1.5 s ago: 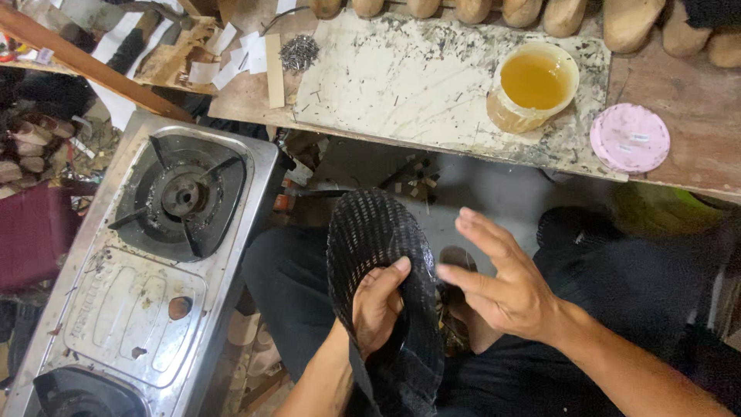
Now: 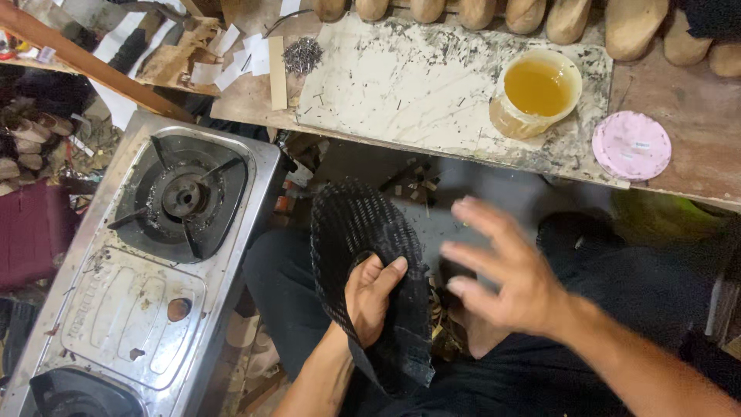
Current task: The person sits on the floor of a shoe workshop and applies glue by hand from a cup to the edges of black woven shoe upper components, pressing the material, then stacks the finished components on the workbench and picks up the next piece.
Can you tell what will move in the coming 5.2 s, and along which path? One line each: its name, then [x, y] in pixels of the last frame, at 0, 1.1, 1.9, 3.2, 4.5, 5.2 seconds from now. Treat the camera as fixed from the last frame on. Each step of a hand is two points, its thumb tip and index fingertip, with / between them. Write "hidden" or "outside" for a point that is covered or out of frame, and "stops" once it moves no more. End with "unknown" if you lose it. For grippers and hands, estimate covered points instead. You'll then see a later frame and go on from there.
black woven shoe upper: [368, 278] [369, 299] [382, 292] [412, 337] [373, 336] [370, 328]
left hand: [400, 265]/[404, 268] [412, 294]/[404, 306] [409, 272]/[420, 272] [421, 291]/[432, 298] [424, 291]/[442, 288] [428, 297]/[448, 290]
right hand: [457, 286]/[449, 252] [464, 270]/[463, 231] [453, 315]/[431, 292] [524, 147]/[546, 102] [478, 343]/[460, 352] [477, 365]/[456, 377]

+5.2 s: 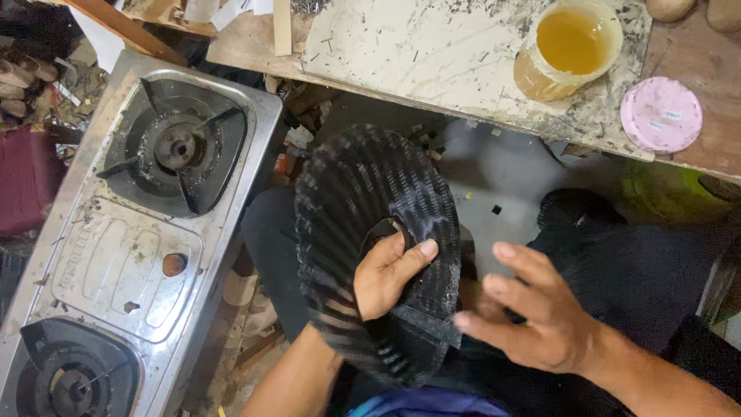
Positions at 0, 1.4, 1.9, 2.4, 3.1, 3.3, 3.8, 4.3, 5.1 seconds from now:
black woven shoe upper: [376, 249] outside outside outside outside outside outside hidden hidden
left hand: [430, 245]/[451, 240] [379, 257]/[385, 247] [348, 219]/[351, 215] [372, 234]/[376, 228] [372, 247]/[370, 240] [379, 257]/[381, 250] [387, 274]/[391, 262] [422, 256]/[423, 240] [494, 213]/[496, 201]
right hand: [476, 314]/[455, 323] outside outside outside outside outside outside [609, 413]/[625, 402] [572, 227]/[578, 215]

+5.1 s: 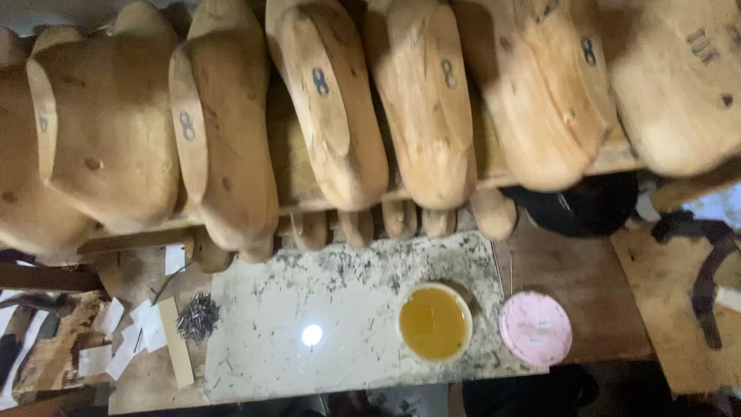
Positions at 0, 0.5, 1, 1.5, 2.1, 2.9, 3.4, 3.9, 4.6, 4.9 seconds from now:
stack of black woven shoe uppers: [575, 204] [575, 204] [575, 204] [574, 177] [344, 307] [341, 310] [343, 398] outside outside outside
left hand: [430, 416]/[429, 394] outside [585, 343]/[602, 292] [557, 218]/[550, 173] [334, 373]/[323, 333] [341, 373]/[327, 347] outside outside outside outside
right hand: outside/[502, 408] outside outside outside outside outside outside outside outside/[572, 397] outside/[578, 396]

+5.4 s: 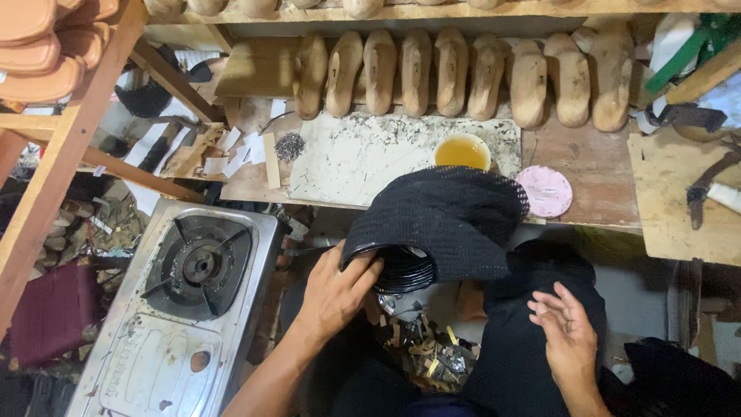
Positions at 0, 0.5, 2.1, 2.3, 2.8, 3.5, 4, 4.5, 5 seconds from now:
stack of black woven shoe uppers: [431, 226] [288, 122] hidden hidden [234, 133] stops
stack of black woven shoe uppers: hidden hidden outside outside [625, 330] [432, 285] [424, 282] [419, 277] [407, 282]
left hand: [362, 284]/[378, 259] [289, 205]/[280, 178] [396, 261]/[398, 238] [399, 297]/[408, 275] [420, 345]/[430, 317] [422, 317]/[424, 279] [403, 301]/[408, 279] [397, 314]/[400, 282] [395, 316]/[399, 285]
right hand: [543, 308]/[556, 285] [532, 312]/[545, 288] outside outside outside [478, 349]/[520, 301] [474, 336]/[504, 295] [484, 329]/[508, 287] [464, 339]/[495, 285]

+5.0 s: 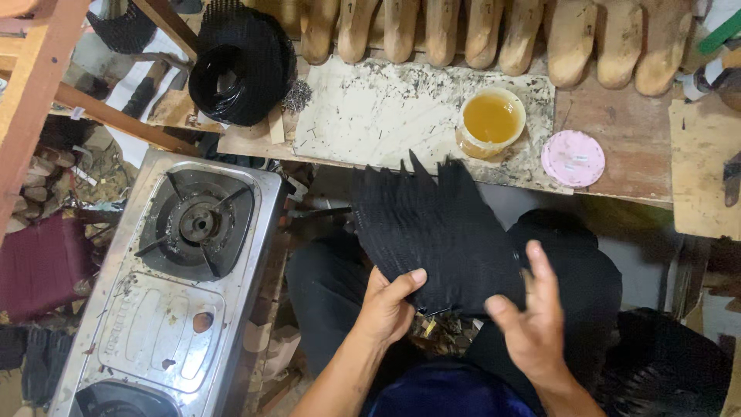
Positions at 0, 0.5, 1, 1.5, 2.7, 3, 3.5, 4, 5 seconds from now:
stack of black woven shoe uppers: [438, 240] [367, 130] [396, 56] [396, 56] [396, 56] [396, 56] [350, 50] [340, 70] [353, 50]
black woven shoe upper: hidden hidden hidden hidden [325, 102] [321, 94] [284, 78] [236, 99] [246, 256]
left hand: [420, 276]/[423, 244] [349, 241]/[338, 209] [370, 230]/[358, 202] [381, 150]/[373, 131] [339, 177]/[329, 174] [307, 152]/[297, 150] [246, 154]/[233, 149] [206, 172]/[198, 168] [257, 287]/[225, 277]
right hand: [493, 301]/[527, 247] [408, 230]/[440, 183] [391, 178]/[402, 123] [469, 297]/[479, 262] [445, 278]/[448, 240] [392, 217]/[399, 164] [355, 137]/[366, 76] [327, 143]/[304, 89] [395, 20]/outside

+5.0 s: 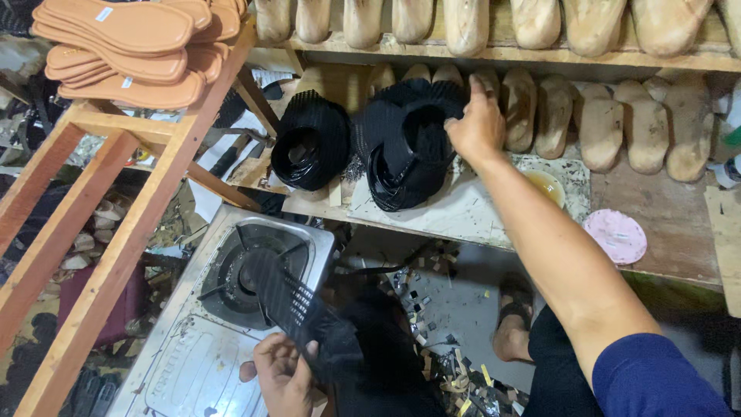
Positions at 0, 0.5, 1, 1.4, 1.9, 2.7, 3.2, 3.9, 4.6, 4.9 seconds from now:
stack of black woven shoe uppers: [411, 141] [412, 147] [398, 146] [389, 163] [393, 131] [410, 163] stops
black woven shoe upper: [303, 319] [276, 363] [301, 383] [305, 388] [313, 387] [350, 386] [372, 411] outside [451, 406] [432, 384]
left hand: [311, 351]/[283, 337] [334, 320]/[334, 326] [340, 337]/[341, 342] [342, 337]/[345, 340] [341, 339]/[347, 346] [389, 345]/[387, 342] [421, 349]/[428, 349] [458, 346]/[477, 358] [457, 336]/[467, 334] [421, 314]/[423, 311]
right hand: [450, 122]/[474, 74] [420, 216]/[426, 169] [407, 203]/[396, 160] [381, 255]/[338, 247] [394, 219]/[368, 189] [530, 232]/[542, 207] [537, 246]/[546, 212] [505, 367]/[482, 343] [506, 352]/[487, 344] [535, 291]/[520, 277]

